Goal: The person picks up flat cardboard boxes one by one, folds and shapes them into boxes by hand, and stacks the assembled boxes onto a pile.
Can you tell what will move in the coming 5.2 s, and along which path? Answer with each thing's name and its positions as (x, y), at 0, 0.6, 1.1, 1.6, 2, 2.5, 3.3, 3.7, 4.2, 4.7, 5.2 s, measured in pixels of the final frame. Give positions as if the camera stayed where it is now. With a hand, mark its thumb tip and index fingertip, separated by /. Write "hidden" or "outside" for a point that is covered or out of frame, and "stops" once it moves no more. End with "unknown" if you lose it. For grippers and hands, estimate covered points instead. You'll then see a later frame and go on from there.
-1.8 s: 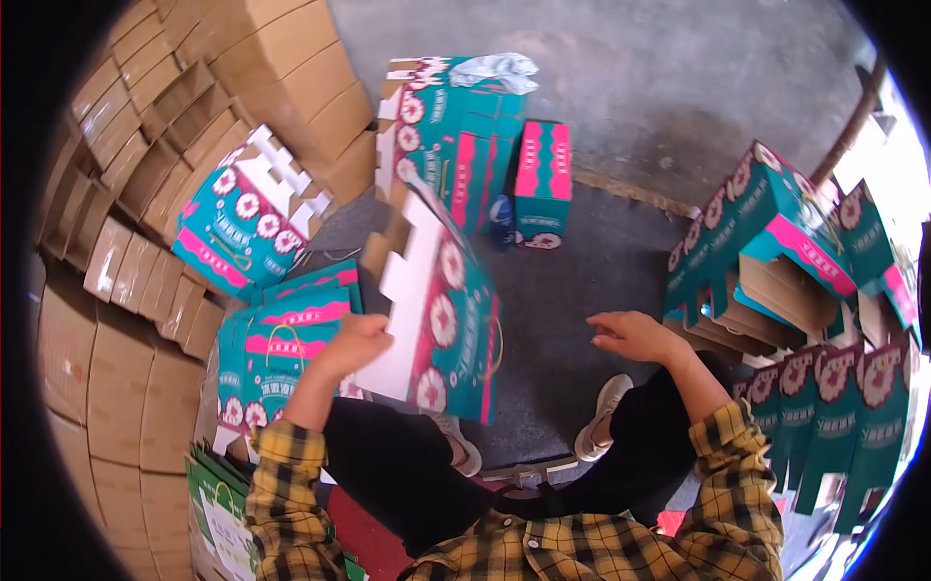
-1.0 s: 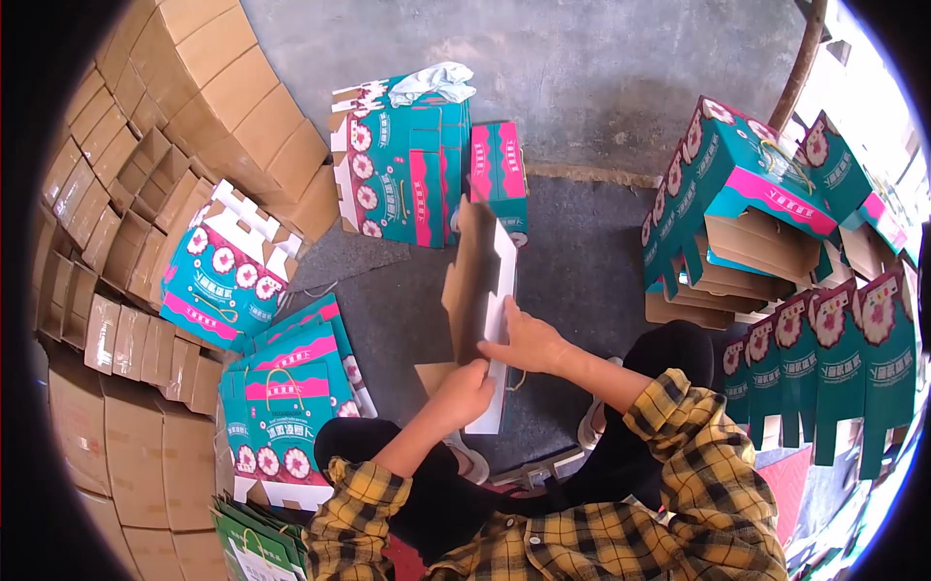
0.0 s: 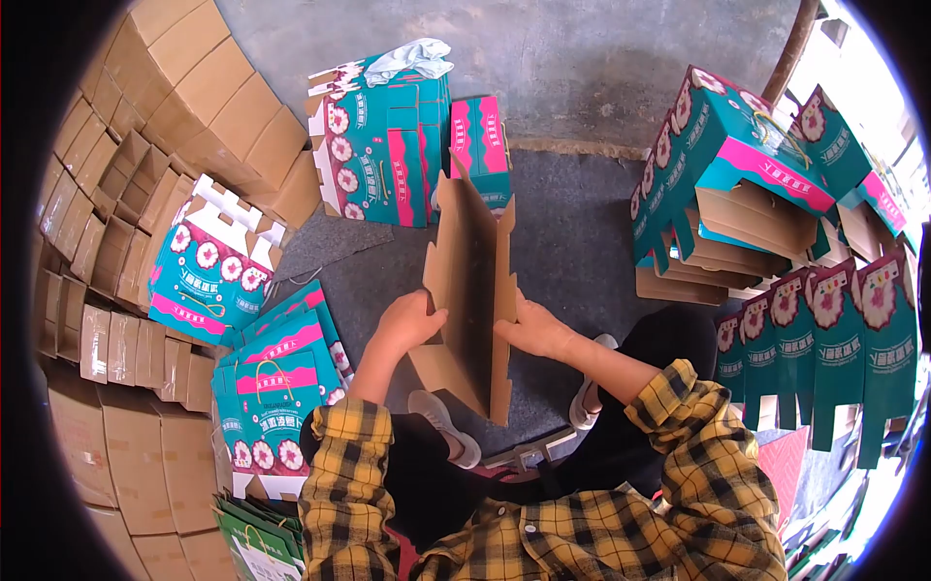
teal and pink cardboard gift box: (471, 298) (488, 294) (461, 291) (462, 291) (466, 309) (452, 300) (493, 311) (494, 294) (498, 278) (501, 277) (506, 274)
left hand: (444, 310)/(425, 312) (438, 305)/(429, 299) (494, 363)/(476, 334) (468, 325)/(470, 303) (412, 342)/(430, 331) (386, 281)/(398, 259) (506, 363)/(456, 300) (464, 337)/(448, 300) (485, 363)/(493, 320) (507, 380)/(502, 334) (513, 383)/(510, 355)
right hand: (499, 320)/(505, 278) (510, 314)/(502, 301) (480, 328)/(476, 303) (542, 238)/(534, 231) (539, 313)/(536, 272) (510, 319)/(514, 306) (501, 306)/(514, 318) (515, 268)/(528, 276) (526, 230)/(531, 238) (530, 234)/(534, 242) (536, 235)/(539, 241)

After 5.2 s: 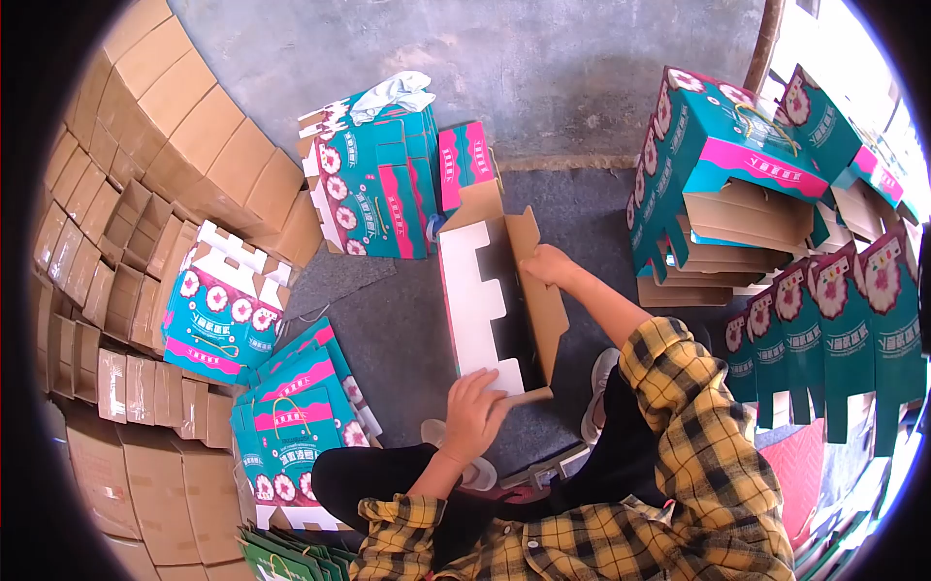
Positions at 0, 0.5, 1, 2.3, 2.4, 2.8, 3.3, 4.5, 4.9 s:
teal and pink cardboard gift box: (498, 305) (493, 310) (492, 343) (489, 343) (489, 343) (491, 342) (500, 342) (489, 322) (505, 346)
left hand: (511, 410)/(507, 384) (547, 382)/(519, 352) (478, 412)/(490, 390) (493, 396)/(479, 364) (493, 396)/(480, 365) (494, 395)/(481, 366) (391, 354)/(417, 359) (402, 374)/(415, 368) (429, 368)/(425, 357)
right hand: (525, 262)/(530, 267) (520, 270)/(527, 276) (579, 209)/(570, 226) (554, 345)/(537, 308) (553, 346)/(539, 310) (553, 345)/(541, 309) (560, 245)/(562, 265) (573, 267)/(560, 280) (558, 286)/(561, 296)

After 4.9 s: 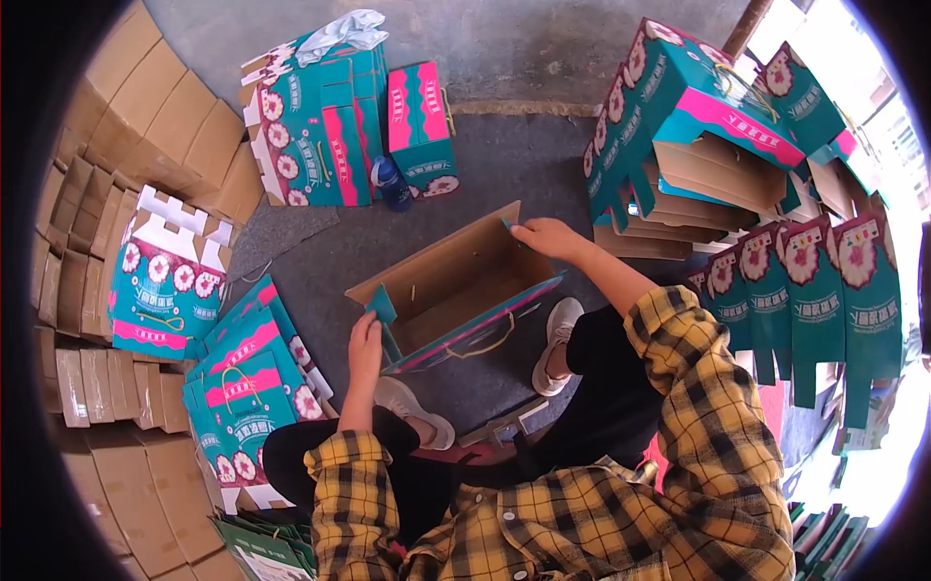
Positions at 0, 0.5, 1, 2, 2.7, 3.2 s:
left hand: (377, 322)/(372, 310) (401, 323)/(389, 320) (372, 332)/(377, 322) (396, 330)/(364, 307) (408, 341)/(361, 305) (405, 339)/(384, 320)
right hand: (516, 229)/(518, 241) (501, 225)/(510, 235) (511, 225)/(513, 215) (511, 270)/(489, 229) (527, 230)/(534, 245) (527, 284)/(541, 261)

